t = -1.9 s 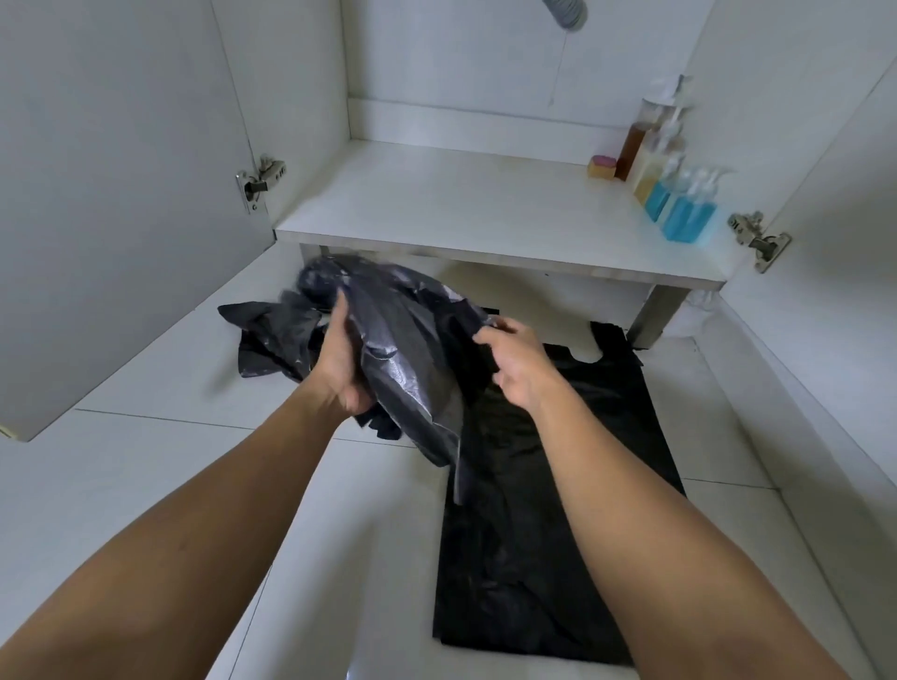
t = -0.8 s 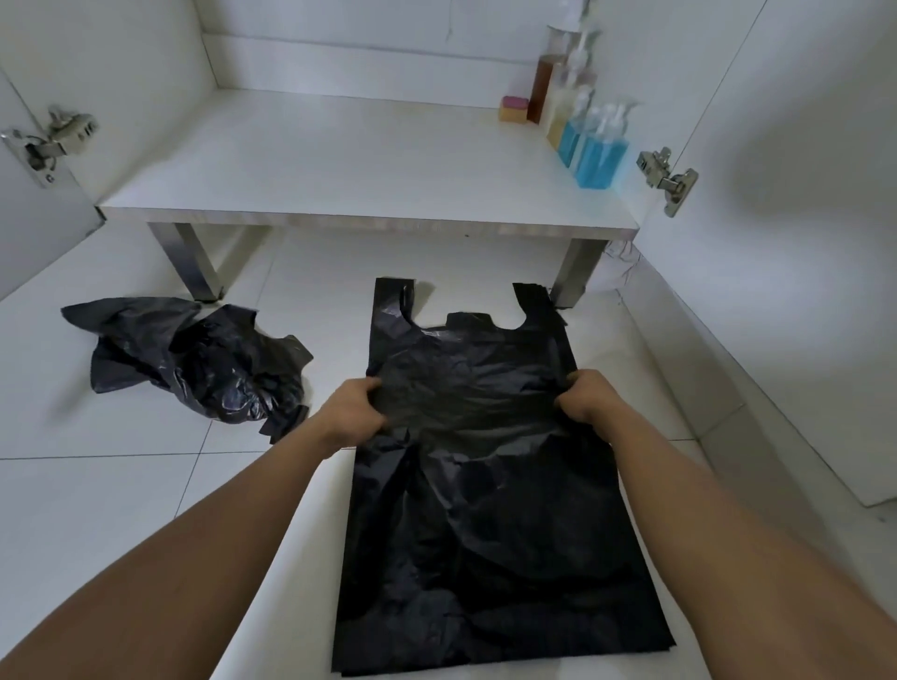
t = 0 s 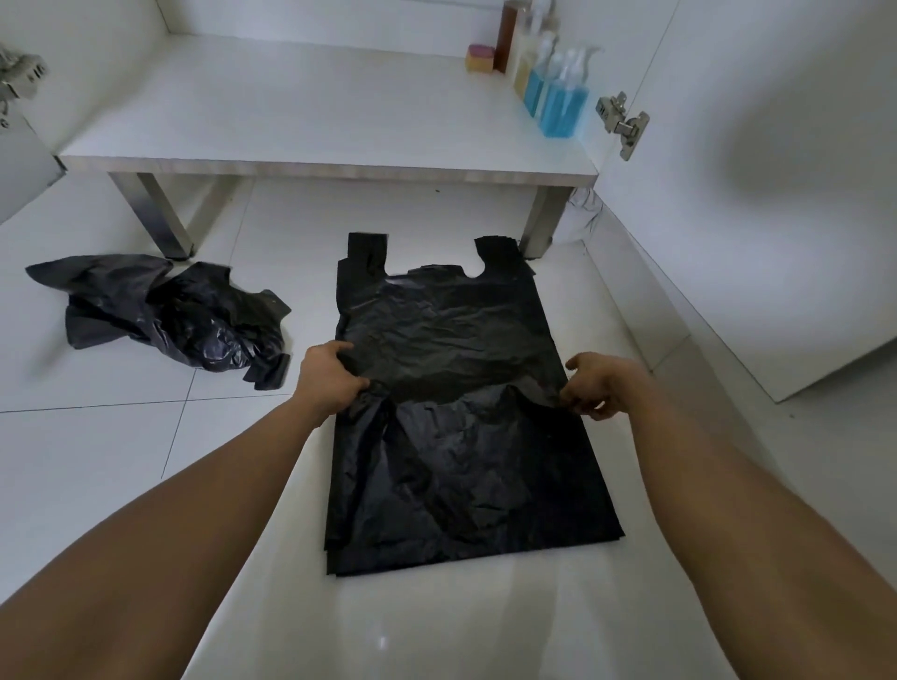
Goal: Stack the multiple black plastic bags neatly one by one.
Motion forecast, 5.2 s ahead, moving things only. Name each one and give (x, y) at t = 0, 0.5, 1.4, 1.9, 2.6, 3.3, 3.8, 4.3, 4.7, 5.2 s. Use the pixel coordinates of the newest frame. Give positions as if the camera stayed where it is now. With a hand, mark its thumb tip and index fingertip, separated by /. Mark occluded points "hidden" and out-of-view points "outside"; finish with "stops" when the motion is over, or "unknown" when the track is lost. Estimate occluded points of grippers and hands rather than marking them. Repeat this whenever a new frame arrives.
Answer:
black plastic bag: (455, 400) (462, 408) (454, 402) (442, 391) (416, 375) (410, 342) (415, 347) (442, 360) (437, 368) (428, 374)
left hand: (371, 386)/(349, 351) (382, 411)/(366, 367) (429, 441)/(403, 392) (410, 349)/(387, 328) (401, 354)/(382, 322) (402, 352)/(381, 322) (405, 354)/(377, 319) (412, 361)/(378, 319) (413, 362)/(379, 319) (394, 400)/(380, 362)
right hand: (565, 407)/(565, 387) (568, 440)/(569, 418) (560, 439)/(568, 428) (479, 356)/(486, 348) (363, 270)/(361, 256) (358, 224)/(356, 217) (382, 271)/(374, 267) (479, 269)/(484, 250) (449, 352)/(461, 335) (453, 354)/(462, 337)

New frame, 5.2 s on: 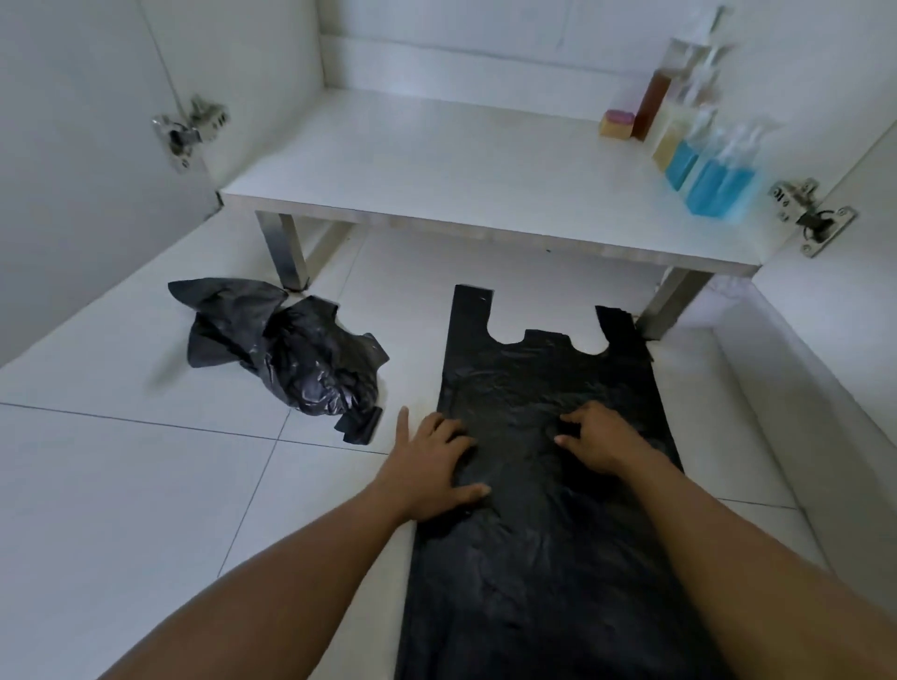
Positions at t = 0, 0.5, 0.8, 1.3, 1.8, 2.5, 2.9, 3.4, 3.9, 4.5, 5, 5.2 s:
black plastic bag: (287, 348) (288, 346) (289, 352) (431, 336) (547, 334) (535, 386) (542, 413) (522, 365) (522, 467) (544, 477) (548, 482) (541, 482)
left hand: (487, 487)/(474, 436) (304, 427)/(286, 415) (246, 364)/(255, 390) (306, 322)/(286, 350) (390, 338)/(401, 345) (539, 336)/(540, 324) (580, 306)/(573, 293) (489, 267)/(528, 266) (466, 369)/(492, 373) (476, 406)/(457, 363) (492, 411)/(467, 376) (502, 415)/(467, 392)
right hand: (554, 440)/(564, 420) (348, 431)/(330, 422) (341, 375)/(329, 364) (448, 247)/(439, 256) (689, 257)/(660, 237) (618, 211)/(587, 223) (616, 219)/(609, 200) (670, 344)/(624, 356) (627, 390)/(618, 373) (633, 424)/(665, 399) (655, 436)/(662, 441) (646, 433)/(657, 437)

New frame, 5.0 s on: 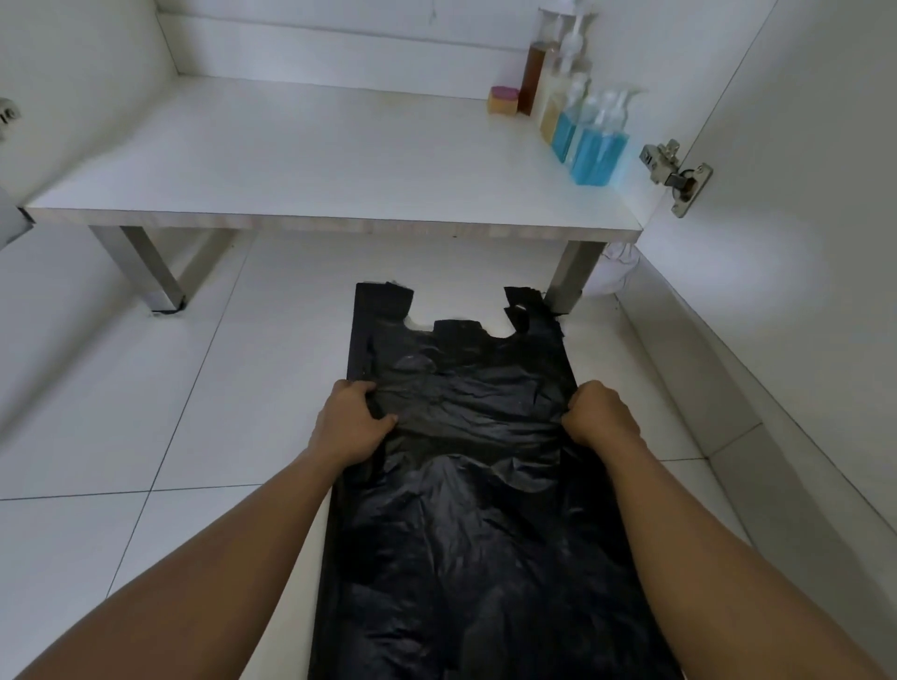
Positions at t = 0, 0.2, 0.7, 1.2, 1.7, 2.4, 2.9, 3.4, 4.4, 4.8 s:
black plastic bag: (474, 477) (467, 477) (468, 488) (479, 470) (474, 465) (472, 463) (471, 461) (472, 457) (470, 482) (470, 482)
left hand: (401, 415)/(373, 381) (412, 418)/(376, 398) (431, 424)/(404, 381) (475, 414)/(448, 369) (475, 413)/(448, 367) (477, 412)/(449, 366) (477, 411)/(448, 366) (477, 410)/(449, 366) (480, 411)/(446, 364) (464, 433)/(444, 384)
right hand: (567, 413)/(573, 417) (558, 412)/(570, 414) (527, 412)/(544, 405) (536, 328)/(532, 296) (538, 325)/(547, 317) (536, 313)/(530, 281) (536, 310)/(538, 306) (547, 283)/(545, 238) (530, 406)/(538, 390) (489, 492)/(504, 446)

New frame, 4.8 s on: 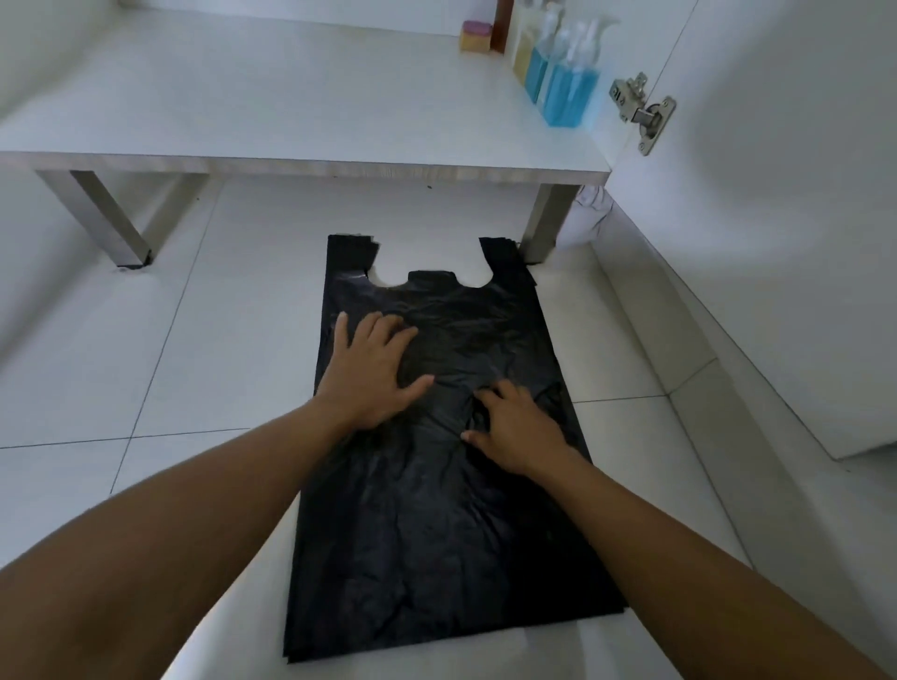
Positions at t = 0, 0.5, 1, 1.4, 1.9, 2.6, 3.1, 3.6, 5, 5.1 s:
stack of black plastic bags: (437, 435) (437, 435) (437, 435) (451, 439) (453, 440) (335, 465) (332, 474) (352, 474) (354, 440) (350, 442)
left hand: (433, 375)/(415, 330) (412, 532)/(394, 479) (397, 474)/(363, 436) (332, 438)/(318, 450) (343, 440)/(325, 445) (217, 484)/(188, 480) (216, 446)/(153, 433) (365, 335)/(336, 308) (383, 341)/(365, 309) (374, 326)/(366, 307)
right hand: (460, 430)/(475, 389) (461, 532)/(471, 490) (587, 446)/(585, 466) (565, 455)/(571, 460) (566, 455)/(566, 461) (446, 492)/(460, 479) (442, 445)/(475, 447) (418, 309)/(418, 294) (407, 345)/(404, 328) (399, 350)/(405, 333)

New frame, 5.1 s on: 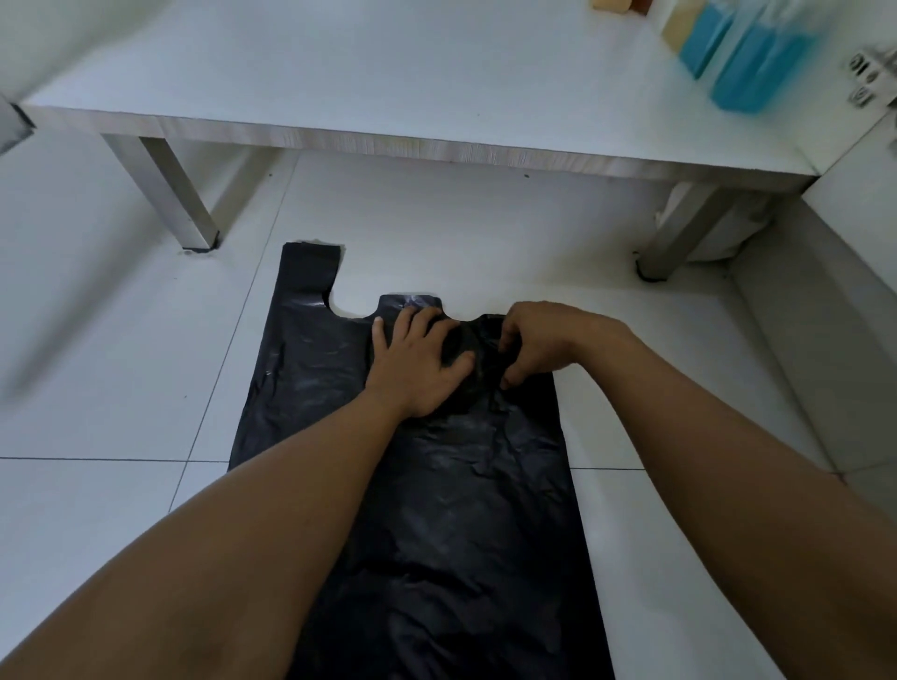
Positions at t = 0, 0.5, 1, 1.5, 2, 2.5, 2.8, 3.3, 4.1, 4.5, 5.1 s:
stack of black plastic bags: (435, 491) (405, 466) (407, 461) (406, 487) (407, 489) (408, 484) (417, 469) (413, 515) (415, 555) (414, 555) (421, 503)
left hand: (469, 348)/(456, 321) (314, 258)/(286, 229) (295, 268)/(298, 264) (300, 353)/(298, 335) (313, 320)/(305, 291) (287, 320)/(306, 322) (285, 280)/(299, 276) (264, 295)/(267, 294) (254, 487)/(279, 473) (329, 395)/(317, 380) (334, 355)/(342, 343)
right hand: (502, 383)/(506, 360) (499, 350)/(519, 352) (497, 352)/(515, 355) (497, 355)/(515, 357) (506, 347)/(518, 351) (534, 336)/(517, 331) (549, 288)/(537, 279) (580, 333)/(579, 332) (522, 528)/(554, 497) (527, 398)/(527, 383) (542, 364)/(529, 357)

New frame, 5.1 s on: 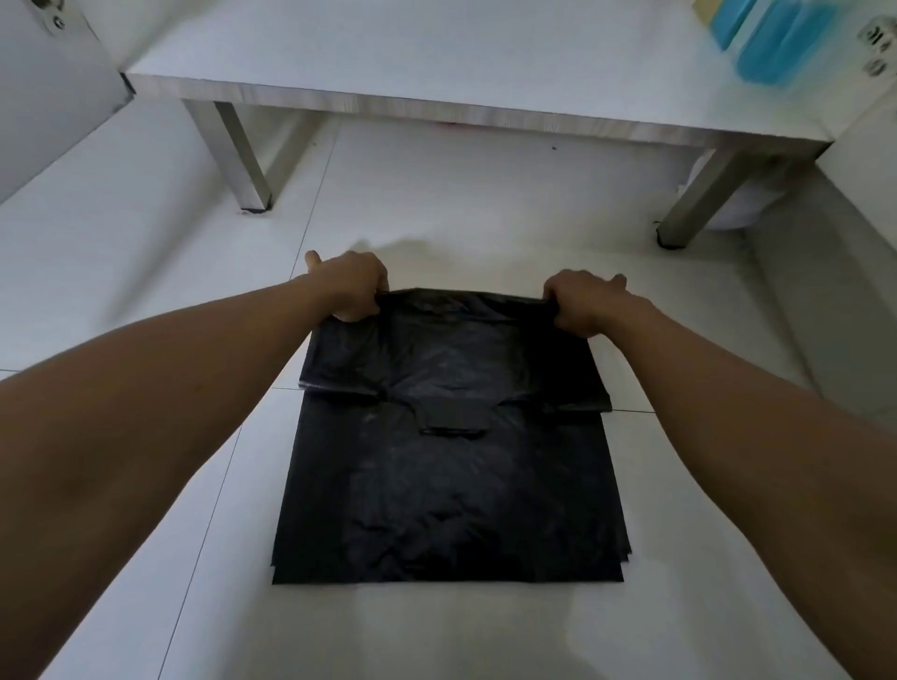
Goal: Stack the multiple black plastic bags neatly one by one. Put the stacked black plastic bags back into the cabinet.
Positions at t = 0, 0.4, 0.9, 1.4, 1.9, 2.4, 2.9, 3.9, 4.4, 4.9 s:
stack of black plastic bags: (453, 432) (453, 353) (459, 420) (465, 431) (459, 430) (464, 436) (458, 425) outside (248, 6) outside
left hand: (378, 304)/(384, 294) (350, 232)/(364, 227) (347, 363)/(356, 354) (414, 498)/(378, 475) (426, 403)/(389, 369) (439, 403)/(409, 413) (445, 389)/(450, 382) outside (200, 8)/(187, 16) outside
right hand: (563, 317)/(552, 311) (587, 252)/(577, 251) (606, 389)/(573, 375) (551, 494)/(586, 458) (489, 449)/(505, 439) (505, 410)/(517, 409) (489, 390)/(486, 390) outside outside (258, 21)/(294, 24)

